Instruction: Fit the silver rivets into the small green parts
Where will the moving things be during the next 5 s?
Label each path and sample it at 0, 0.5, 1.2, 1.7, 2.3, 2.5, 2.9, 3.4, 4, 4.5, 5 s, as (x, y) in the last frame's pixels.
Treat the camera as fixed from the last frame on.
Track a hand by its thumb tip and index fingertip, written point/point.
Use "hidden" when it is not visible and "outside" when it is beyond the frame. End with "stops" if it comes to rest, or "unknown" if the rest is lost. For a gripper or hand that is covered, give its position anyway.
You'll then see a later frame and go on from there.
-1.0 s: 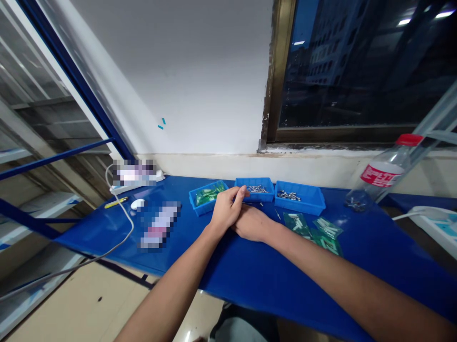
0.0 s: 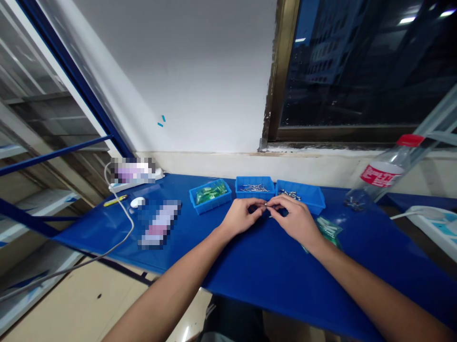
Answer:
silver rivet: (266, 205) (266, 207) (265, 208) (267, 206) (265, 208) (267, 209) (290, 192) hidden hidden hidden hidden
silver rivet: hidden hidden hidden hidden hidden hidden (265, 221) (270, 208) (268, 209) (271, 208) (267, 207)
left hand: (265, 210)/(269, 206) (264, 211)/(268, 201) (264, 213)/(268, 210) (267, 206)/(268, 206) (262, 213)/(267, 200) (263, 212)/(267, 200) (273, 232)/(275, 218) (269, 213)/(269, 203) (269, 212)/(268, 195) (272, 210)/(273, 210) (267, 211)/(265, 207)
right hand: (271, 207)/(268, 207) (271, 210)/(267, 204) (269, 210)/(267, 209) (271, 209)/(267, 208) (269, 210)/(267, 208) (270, 211)/(269, 210) (293, 194)/(290, 192) (275, 209)/(270, 208) (273, 211)/(265, 210) (273, 208)/(271, 207) (270, 208)/(268, 207)

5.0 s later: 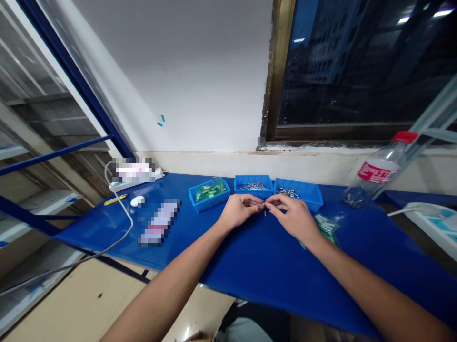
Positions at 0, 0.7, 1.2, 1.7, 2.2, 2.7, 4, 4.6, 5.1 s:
silver rivet: (265, 204) (265, 204) (263, 207) (264, 205) (264, 208) (263, 208) (276, 193) hidden hidden
left hand: (265, 209)/(263, 205) (265, 206)/(264, 205) (262, 212)/(264, 209) (262, 210)/(264, 203) (267, 210)/(267, 208) (259, 211)/(265, 203) (258, 212)/(266, 211) (262, 205)/(263, 198) (267, 205)/(267, 194)
right hand: (268, 205)/(266, 204) (270, 207)/(265, 206) (266, 208)/(264, 208) (268, 209)/(264, 207) (269, 209)/(264, 209) (265, 210)/(265, 208) (278, 199)/(274, 193) (272, 202)/(267, 201) (272, 205)/(264, 202)

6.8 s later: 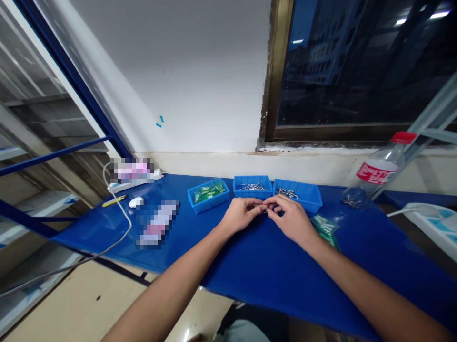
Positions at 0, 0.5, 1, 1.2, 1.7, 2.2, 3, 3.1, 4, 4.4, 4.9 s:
small green plastic bag of parts: hidden hidden (290, 219) (290, 219) (290, 219) (290, 219) (291, 219) (291, 219) (277, 204) (263, 196) (251, 195)
silver rivet: (265, 206) (263, 206) (285, 188) hidden hidden hidden hidden hidden hidden hidden hidden
left hand: (266, 208)/(268, 208) (259, 211)/(262, 191) (266, 214)/(269, 206) (263, 215)/(268, 206) (263, 216)/(268, 207) (263, 215)/(268, 209) (264, 215)/(268, 209) (264, 215)/(268, 209) (274, 215)/(272, 192) (262, 201)/(257, 192) (265, 204)/(263, 193)
right hand: (269, 208)/(264, 207) (266, 208)/(264, 202) (290, 192)/(282, 187) (301, 189)/(296, 185) (299, 226)/(291, 226) (299, 223)/(296, 227) (295, 225)/(292, 219) (293, 229)/(292, 218) (290, 205)/(286, 206) (268, 198)/(271, 192) (264, 210)/(258, 196)

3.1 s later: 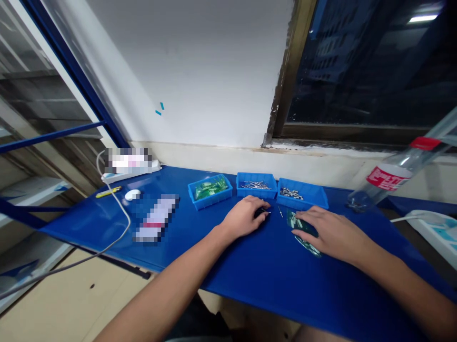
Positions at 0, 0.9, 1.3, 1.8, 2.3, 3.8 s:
small green plastic bag of parts: (296, 220) (285, 205) (270, 195) (257, 194) (261, 199) (254, 191)
left hand: (268, 215)/(272, 209) (280, 216)/(278, 192) (267, 201)/(263, 190) (271, 205)/(269, 192) (269, 205)/(264, 185) (258, 193)/(255, 183)
right hand: (297, 230)/(295, 219) (298, 207)/(293, 208) (275, 199)/(278, 192) (269, 210)/(263, 196) (271, 201)/(270, 199) (270, 205)/(267, 206)

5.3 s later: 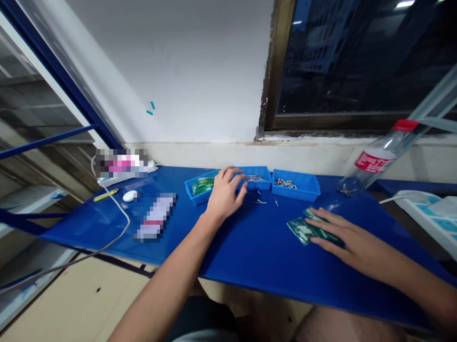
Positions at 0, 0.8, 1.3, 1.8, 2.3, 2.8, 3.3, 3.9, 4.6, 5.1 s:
small green plastic bag of parts: (314, 217) (263, 205) (264, 206) (264, 203) (266, 193) (260, 189) (264, 195) (260, 188) (256, 188) (266, 187)
small green plastic bag of parts: (301, 230) (255, 216) stops
small green plastic bag of parts: (327, 236) (272, 217) (281, 216) stops
left hand: (246, 185)/(249, 178) (256, 192)/(259, 188) (272, 211)/(276, 200) (265, 203)/(269, 194) (262, 201)/(264, 187) (262, 193)/(260, 183) (265, 200)/(267, 190) (263, 195)/(261, 179) (260, 191)/(262, 192) (263, 195)/(262, 184)
right hand: (315, 241)/(304, 222) (263, 197)/(266, 205) (269, 206)/(266, 204) (272, 204)/(268, 205) (276, 193)/(273, 195) (265, 194)/(267, 188) (267, 190)/(268, 184) (263, 195)/(262, 193) (269, 189)/(265, 187) (269, 189)/(271, 188)

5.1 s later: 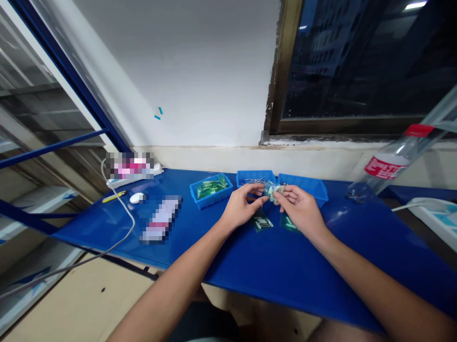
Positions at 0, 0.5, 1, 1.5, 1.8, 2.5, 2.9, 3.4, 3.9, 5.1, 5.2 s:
small green plastic bag of parts: (272, 192) (270, 193) (265, 191) (268, 194) (239, 178) (222, 179) (213, 179) stops
left hand: (269, 200)/(267, 188) (262, 197)/(268, 196) (268, 198)/(266, 192) (261, 196)/(268, 195) (241, 182)/(242, 170) (222, 177)/(225, 171) (262, 197)/(268, 196) (251, 195)/(260, 193) (246, 193)/(255, 191) (265, 199)/(268, 193) (266, 197)/(267, 187)
right hand: (274, 194)/(276, 193) (279, 195)/(274, 196) (272, 197)/(275, 185) (277, 197)/(271, 197) (278, 197)/(271, 198) (270, 206)/(256, 202) (271, 202)/(263, 197) (269, 206)/(258, 202) (265, 212)/(255, 212) (269, 203)/(265, 194) (269, 203)/(264, 194)

